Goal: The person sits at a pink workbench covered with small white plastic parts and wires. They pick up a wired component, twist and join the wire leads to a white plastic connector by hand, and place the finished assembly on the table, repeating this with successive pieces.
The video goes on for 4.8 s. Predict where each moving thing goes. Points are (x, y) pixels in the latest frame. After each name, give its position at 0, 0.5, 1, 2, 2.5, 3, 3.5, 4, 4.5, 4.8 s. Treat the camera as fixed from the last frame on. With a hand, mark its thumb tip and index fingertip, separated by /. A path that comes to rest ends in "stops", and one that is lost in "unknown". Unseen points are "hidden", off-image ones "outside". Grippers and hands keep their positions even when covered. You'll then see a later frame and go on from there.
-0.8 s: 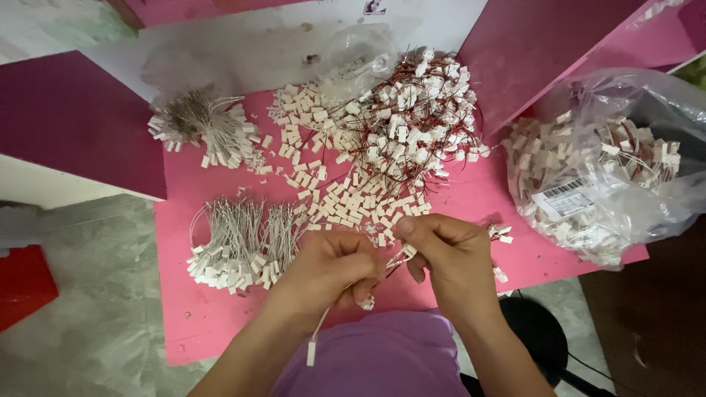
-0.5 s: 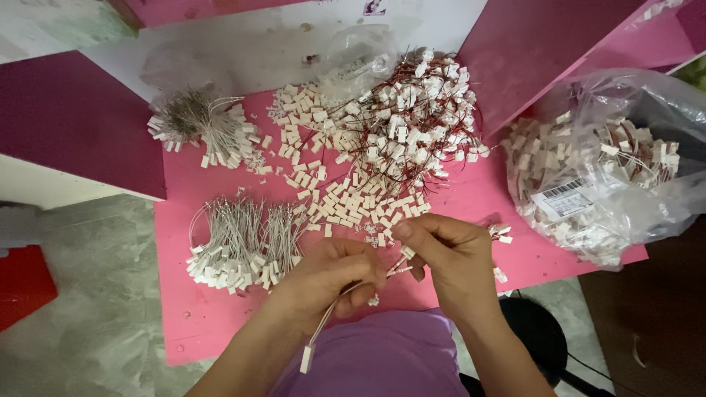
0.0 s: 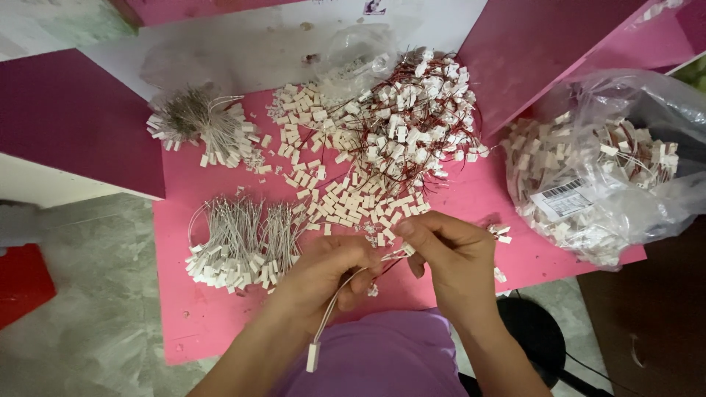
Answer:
white connector assembly with white and red wire leads: (377, 264) (393, 251) (396, 252) (383, 251) (385, 251) (393, 245) (393, 248) (397, 270) (385, 270) (391, 264)
left hand: (370, 260)/(370, 269) (377, 260)/(379, 268) (384, 267)/(384, 273) (379, 261)/(378, 269) (381, 255)/(380, 265) (384, 252)/(386, 260) (377, 246)/(379, 248) (353, 236)/(345, 234) (372, 224)/(370, 222) (394, 236)/(397, 230)
right hand: (407, 227)/(400, 227) (407, 221)/(401, 225) (410, 218)/(405, 224) (389, 237)/(379, 225) (390, 238)/(382, 227) (405, 228)/(391, 228) (407, 233)/(396, 233) (423, 243)/(416, 255) (417, 240)/(404, 248) (413, 238)/(401, 241)

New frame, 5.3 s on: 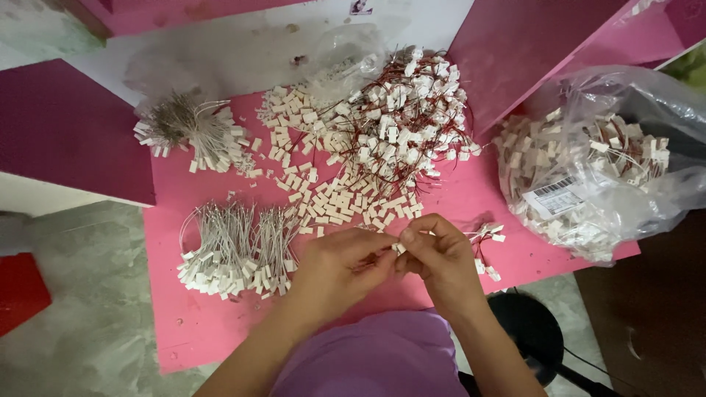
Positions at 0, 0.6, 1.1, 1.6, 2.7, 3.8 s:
white connector assembly with white and red wire leads: (396, 250) (401, 247) (470, 248) (469, 242) stops
white plug with short red wires: hidden hidden hidden hidden (424, 168) (429, 191)
left hand: (387, 257)/(391, 240) (390, 258)/(393, 238) (315, 241)/(318, 227) (317, 271)/(314, 267) (318, 270)/(315, 264) (350, 252)/(347, 248)
right hand: (407, 235)/(403, 235) (409, 233)/(412, 240) (498, 221)/(492, 227) (422, 213)/(422, 208) (429, 186)/(424, 150) (453, 137)/(446, 137)

